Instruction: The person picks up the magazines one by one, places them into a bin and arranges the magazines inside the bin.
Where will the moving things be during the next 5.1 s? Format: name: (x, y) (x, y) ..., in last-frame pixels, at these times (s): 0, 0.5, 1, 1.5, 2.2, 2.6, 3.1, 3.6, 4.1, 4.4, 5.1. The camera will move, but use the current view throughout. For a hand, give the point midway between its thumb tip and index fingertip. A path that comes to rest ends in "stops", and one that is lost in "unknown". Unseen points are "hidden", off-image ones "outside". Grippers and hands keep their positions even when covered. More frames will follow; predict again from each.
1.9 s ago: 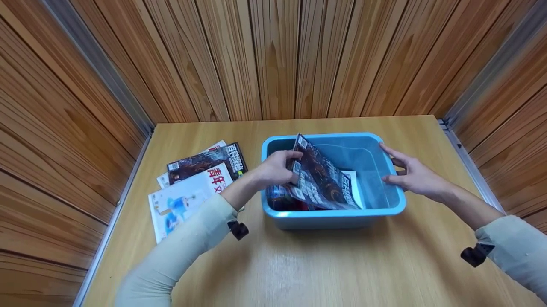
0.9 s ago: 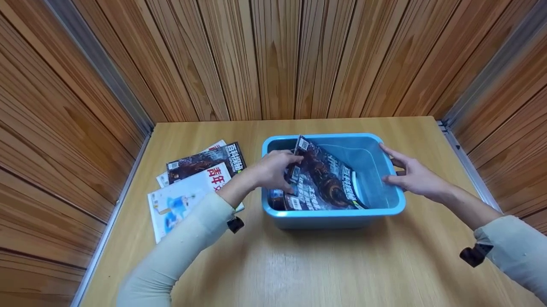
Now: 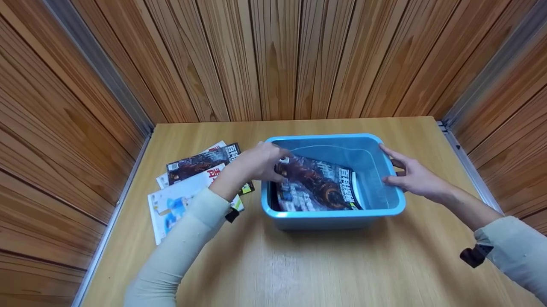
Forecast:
white magazine with red title: (187, 197) (187, 197) (187, 197) (187, 197) (187, 197) (187, 197) (187, 197) (187, 197) (197, 193) stops
left hand: (293, 170) (294, 166) (280, 161) (250, 160) (208, 168) (186, 171) (183, 180) (184, 196) (180, 205) stops

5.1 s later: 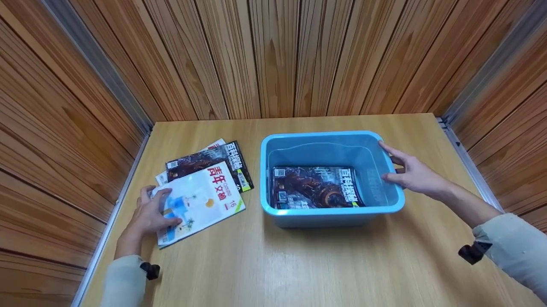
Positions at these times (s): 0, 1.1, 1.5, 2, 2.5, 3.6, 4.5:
white magazine with red title: (197, 203) (202, 201) (209, 197) (211, 190) (212, 186) (208, 180) (190, 156)
left hand: (182, 202) (172, 194) (176, 195) (177, 191) (185, 189) (178, 180) (155, 162)

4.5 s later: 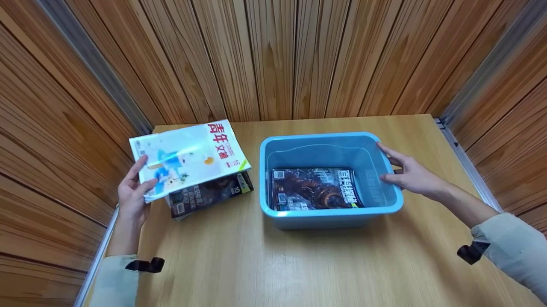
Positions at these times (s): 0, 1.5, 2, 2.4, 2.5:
white magazine with red title: (190, 159) (234, 146) stops
left hand: (155, 166) (194, 151) (193, 150) stops
right hand: (382, 160) (382, 160) (358, 150) (340, 139) (336, 137)

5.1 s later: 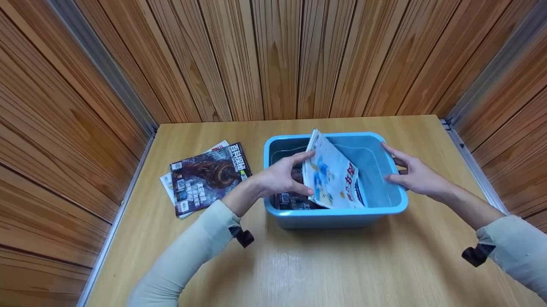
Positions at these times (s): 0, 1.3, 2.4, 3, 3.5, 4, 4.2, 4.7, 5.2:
white magazine with red title: (330, 175) (319, 190) stops
left hand: (319, 170) (294, 160) (264, 146) (235, 143) (214, 141) (195, 141) (195, 143) (190, 150) (188, 166)

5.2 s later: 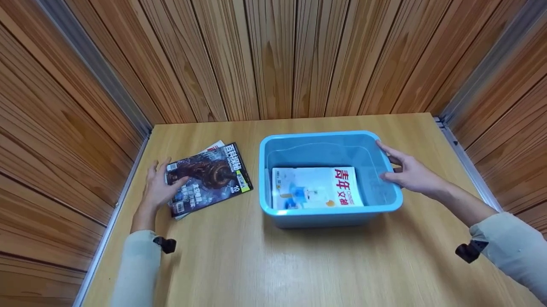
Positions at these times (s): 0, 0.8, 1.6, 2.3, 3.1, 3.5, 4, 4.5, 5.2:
dark-covered magazine with a spaceship picture: (208, 177) (207, 177) (207, 177) (208, 176) (206, 175) (207, 176) (207, 173) (204, 168) (201, 166)
left hand: (183, 167) (192, 183) (195, 185) (194, 185) (176, 177) (178, 181) (181, 179) (180, 176) (176, 170)

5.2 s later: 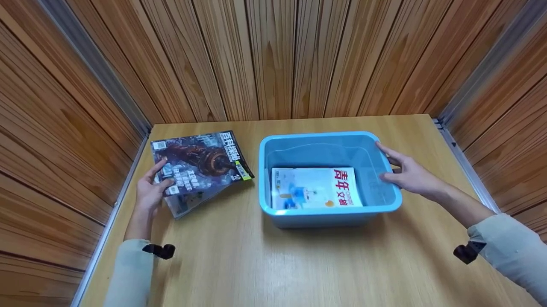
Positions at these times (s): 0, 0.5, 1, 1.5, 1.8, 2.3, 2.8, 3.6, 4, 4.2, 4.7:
right hand: (381, 160) (374, 173) (359, 197) (344, 209) (333, 206) (321, 192) (304, 173) (274, 157) (262, 154) (258, 148) (250, 141)

